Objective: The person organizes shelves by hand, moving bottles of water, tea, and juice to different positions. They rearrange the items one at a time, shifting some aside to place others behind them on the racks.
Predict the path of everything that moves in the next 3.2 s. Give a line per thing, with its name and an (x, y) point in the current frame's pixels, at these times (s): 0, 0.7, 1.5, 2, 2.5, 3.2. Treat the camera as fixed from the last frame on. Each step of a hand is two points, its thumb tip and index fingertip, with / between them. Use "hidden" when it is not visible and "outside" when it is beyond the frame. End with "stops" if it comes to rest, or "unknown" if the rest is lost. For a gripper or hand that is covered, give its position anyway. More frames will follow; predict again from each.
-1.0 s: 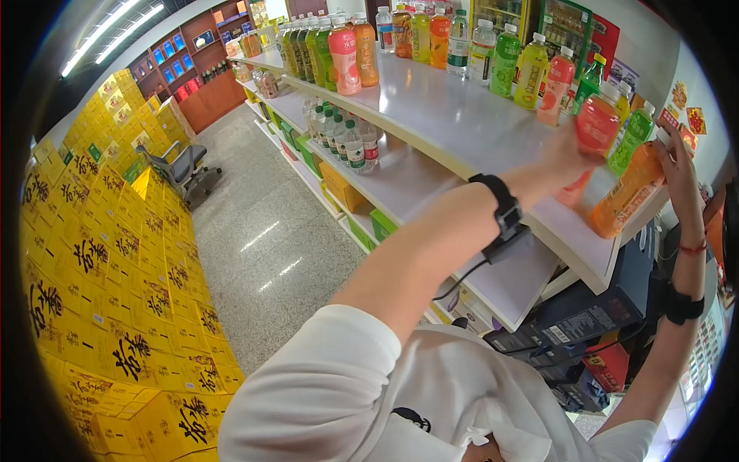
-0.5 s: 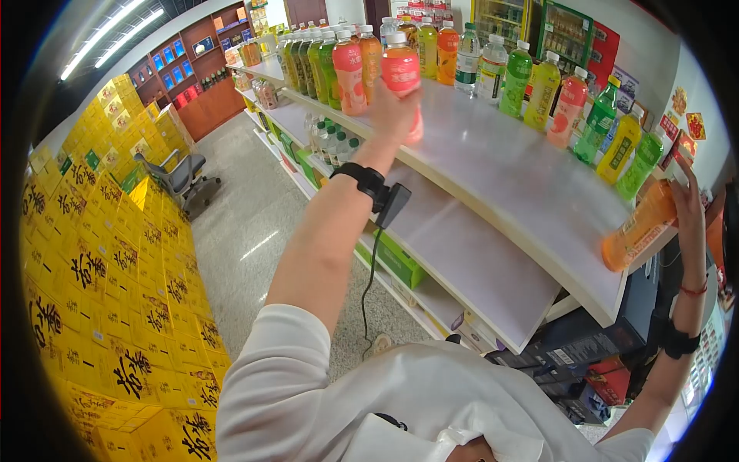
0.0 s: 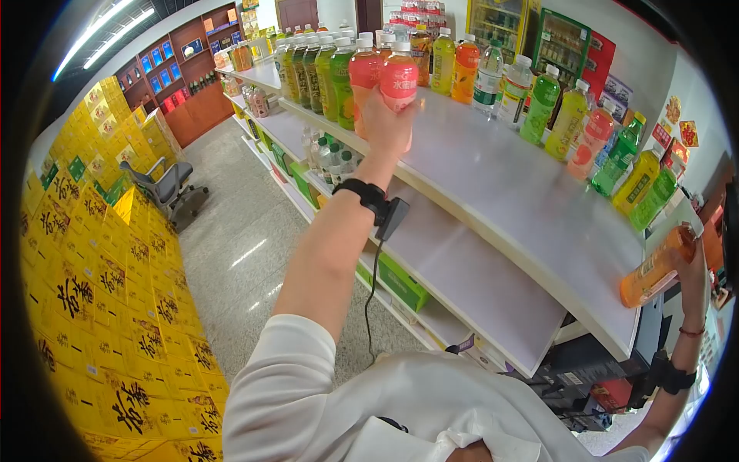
pink peach drink bottle: (397, 96) (384, 87) (373, 87) (373, 87) (375, 88) (400, 105)
orange drink bottle: (658, 268) (451, 96) (412, 86) (417, 87) (416, 86) (430, 102)
left hand: (418, 105)/(391, 87) (407, 140)/(380, 115) (403, 138)/(370, 111) (399, 137)/(368, 109) (399, 138)/(369, 112) (457, 220)/(444, 191)
right hand: (677, 247)/(685, 225) (449, 79)/(462, 64) (405, 69)/(410, 53) (418, 119)/(421, 113) (417, 128)/(423, 115) (556, 297)/(550, 261)

